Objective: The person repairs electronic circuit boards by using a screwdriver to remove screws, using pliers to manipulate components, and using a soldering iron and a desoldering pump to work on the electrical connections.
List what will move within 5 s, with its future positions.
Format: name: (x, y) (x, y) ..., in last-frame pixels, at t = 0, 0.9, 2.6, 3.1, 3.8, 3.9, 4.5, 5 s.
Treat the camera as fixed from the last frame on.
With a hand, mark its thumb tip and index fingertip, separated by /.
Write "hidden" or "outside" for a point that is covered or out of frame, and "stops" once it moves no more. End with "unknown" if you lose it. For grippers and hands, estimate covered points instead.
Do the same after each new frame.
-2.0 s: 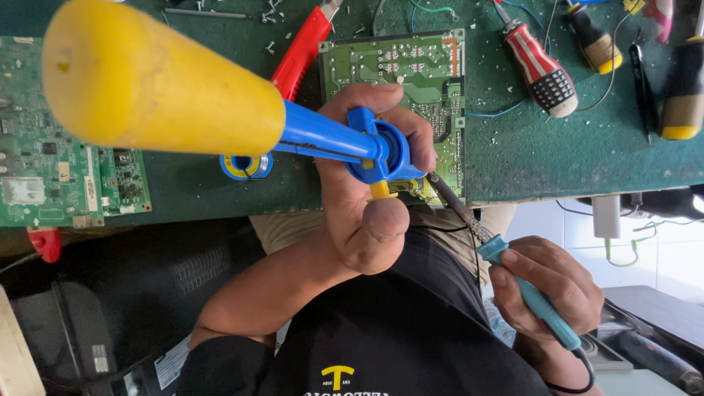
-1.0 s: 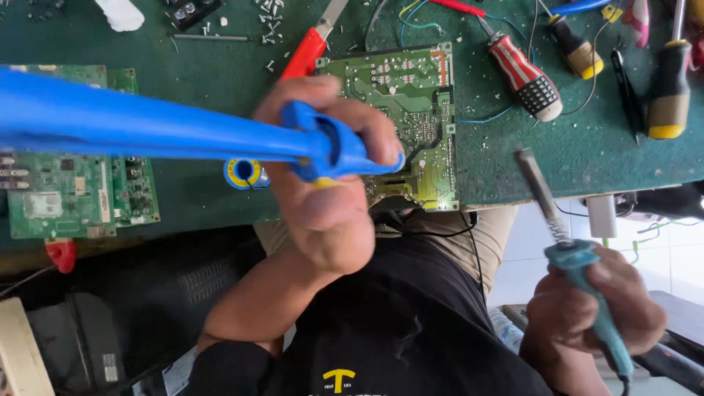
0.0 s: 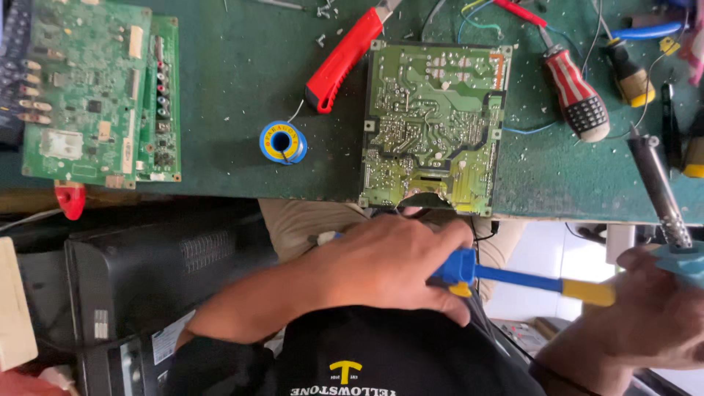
blue and yellow desoldering pump: (456, 266) (392, 136) (366, 107) (467, 286) (259, 8) (269, 13) (257, 44) (257, 44)
light blue soldering iron: (682, 255) (551, 253) (673, 284) (641, 294) hidden hidden outside outside
left hand: (469, 326)/(460, 247) (410, 188)/(422, 81) (432, 151)/(420, 56) (486, 354)/(479, 266) (271, 37)/outside (276, 47)/outside (320, 170)/(326, 126) (326, 145)/(310, 121)
right hand: (692, 299)/(663, 271) (554, 263)/(562, 258) (671, 314)/(671, 290) (659, 333)/(634, 297) outside unknown

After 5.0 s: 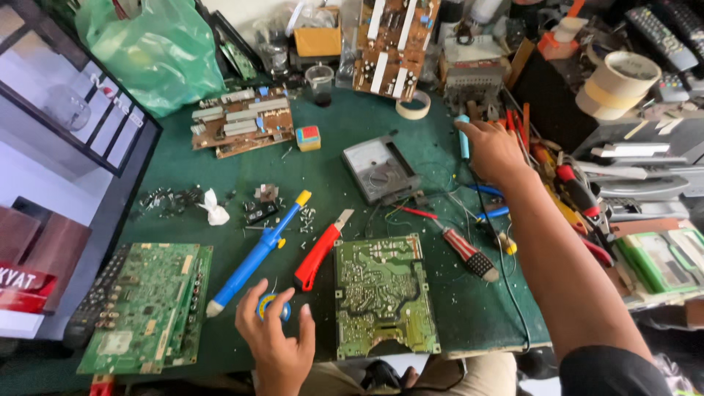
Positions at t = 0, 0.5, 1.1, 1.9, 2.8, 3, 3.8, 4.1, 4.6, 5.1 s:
light blue soldering iron: (463, 128) hidden hidden (454, 149) stops
brown power circuit board with green underside: (384, 295) (387, 284) (388, 281) (375, 224) (351, 222) (316, 234) (388, 277) (381, 276) stops
small black transistor: hidden hidden hidden hidden hidden hidden (472, 284) (461, 288) (413, 355) (336, 297)
left hand: (303, 309)/(291, 294) (402, 355)/(385, 315) (393, 314)/(412, 311) (372, 231)/(377, 214) (335, 219)/(335, 211) (292, 234)/(289, 223) (356, 295)/(325, 270) (349, 321)/(324, 282) (415, 361)/(412, 357) (342, 307)/(339, 288)
right hand: (485, 151)/(456, 124) (458, 282)/(454, 271) (453, 296)/(449, 291) (459, 291)/(456, 277) (398, 281)/(396, 271) (414, 287)/(415, 284) (477, 291)/(479, 279) (469, 294)/(474, 282) (419, 356)/(418, 346) (384, 286)/(382, 272)

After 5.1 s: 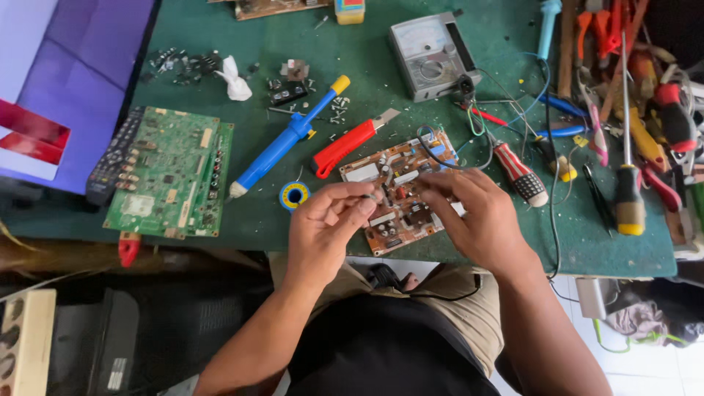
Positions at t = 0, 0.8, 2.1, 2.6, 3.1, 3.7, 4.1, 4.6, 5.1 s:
red utility knife: (348, 145) (391, 120) (447, 220) (460, 221) (456, 234) (460, 233) (473, 219) (450, 236) (445, 240)
small black transistor: (371, 196) (355, 210) (402, 223) (405, 223) (409, 227) (411, 229) (410, 231) (404, 233) (404, 236)
left hand: (375, 207)/(375, 187) (360, 220)/(349, 208) (403, 240)/(400, 220) (411, 239)/(406, 218) (411, 240)/(406, 220) (415, 244)/(409, 224) stops
right hand: (424, 194)/(425, 178) (389, 120)/(409, 109) (446, 232)/(439, 214) (445, 226)/(436, 212) (445, 239)/(432, 227) (446, 239)/(432, 229) (461, 226)/(460, 210) (436, 241)/(433, 229) (427, 241)/(426, 234)

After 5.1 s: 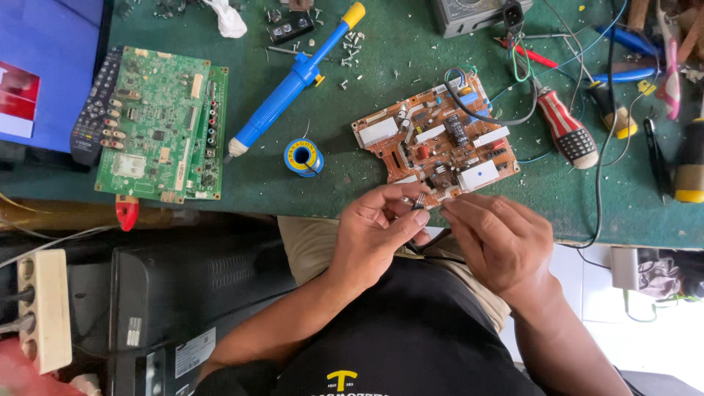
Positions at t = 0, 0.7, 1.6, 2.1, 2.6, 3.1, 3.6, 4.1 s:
small black transistor: (419, 204) (427, 207) (430, 204) stops
left hand: (428, 217)/(421, 191) (434, 217)/(429, 191) (430, 215)/(431, 192) (426, 211)/(433, 190) stops
right hand: (448, 213)/(446, 205) (450, 211)/(450, 204) (457, 205)/(459, 199) (450, 209)/(450, 196) (454, 204)/(455, 194) (456, 201)/(457, 194) stops

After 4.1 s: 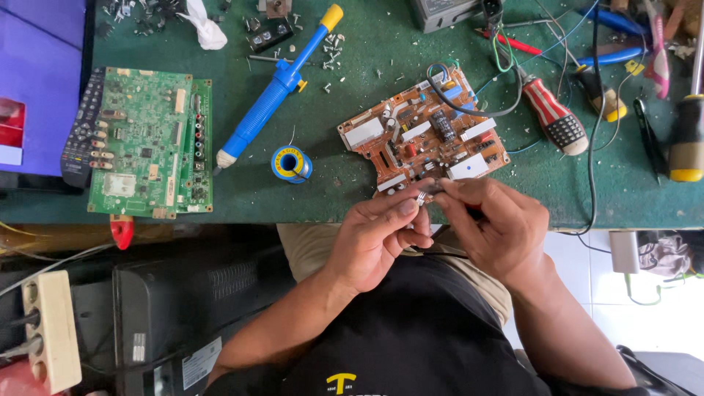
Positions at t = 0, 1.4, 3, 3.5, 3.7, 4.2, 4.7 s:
red utility knife: (456, 194) (458, 194) hidden hidden hidden (634, 138) (634, 138)
small black transistor: (420, 198) (425, 192) hidden hidden hidden hidden outside
red and black multimeter probes: (516, 44) (516, 44) hidden outside outside outside (404, 46)
right hand: (441, 196)/(446, 187) (444, 191)/(448, 187) (512, 40)/(511, 33) outside outside (448, 9)/outside (420, 36)/(413, 13)

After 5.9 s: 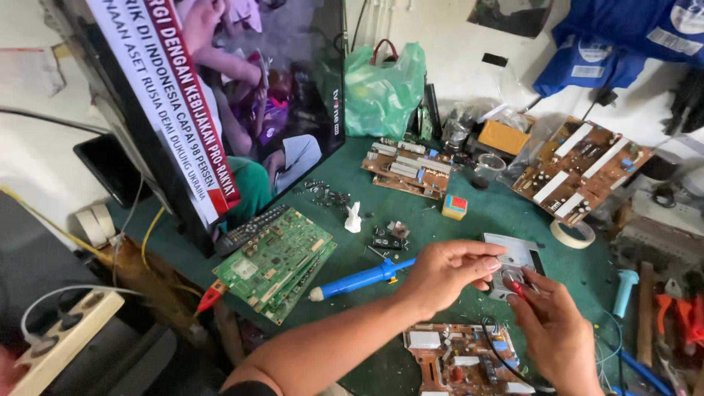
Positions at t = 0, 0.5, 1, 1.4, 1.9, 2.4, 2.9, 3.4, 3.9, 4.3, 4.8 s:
small black transistor: (500, 260) (471, 255) (467, 243) (474, 251) (458, 242) (483, 276) (486, 282) (486, 286) stops
red and black multimeter probes: (517, 288) (504, 300) (507, 295) (501, 305) (494, 295) (516, 299) (511, 295) stops
left hand: (495, 263)/(503, 247) (465, 257)/(470, 251) (459, 246)/(465, 239) (464, 251)/(467, 244) (452, 245)/(452, 236) (477, 276)/(481, 269) (480, 280)/(485, 275) (479, 284)/(485, 279) stops
right hand: (513, 298)/(525, 275) (492, 306)/(496, 284) (484, 305)/(481, 298) (479, 317)/(474, 304) (476, 306)/(466, 297) (496, 300)/(512, 272) (502, 300)/(508, 284) stops

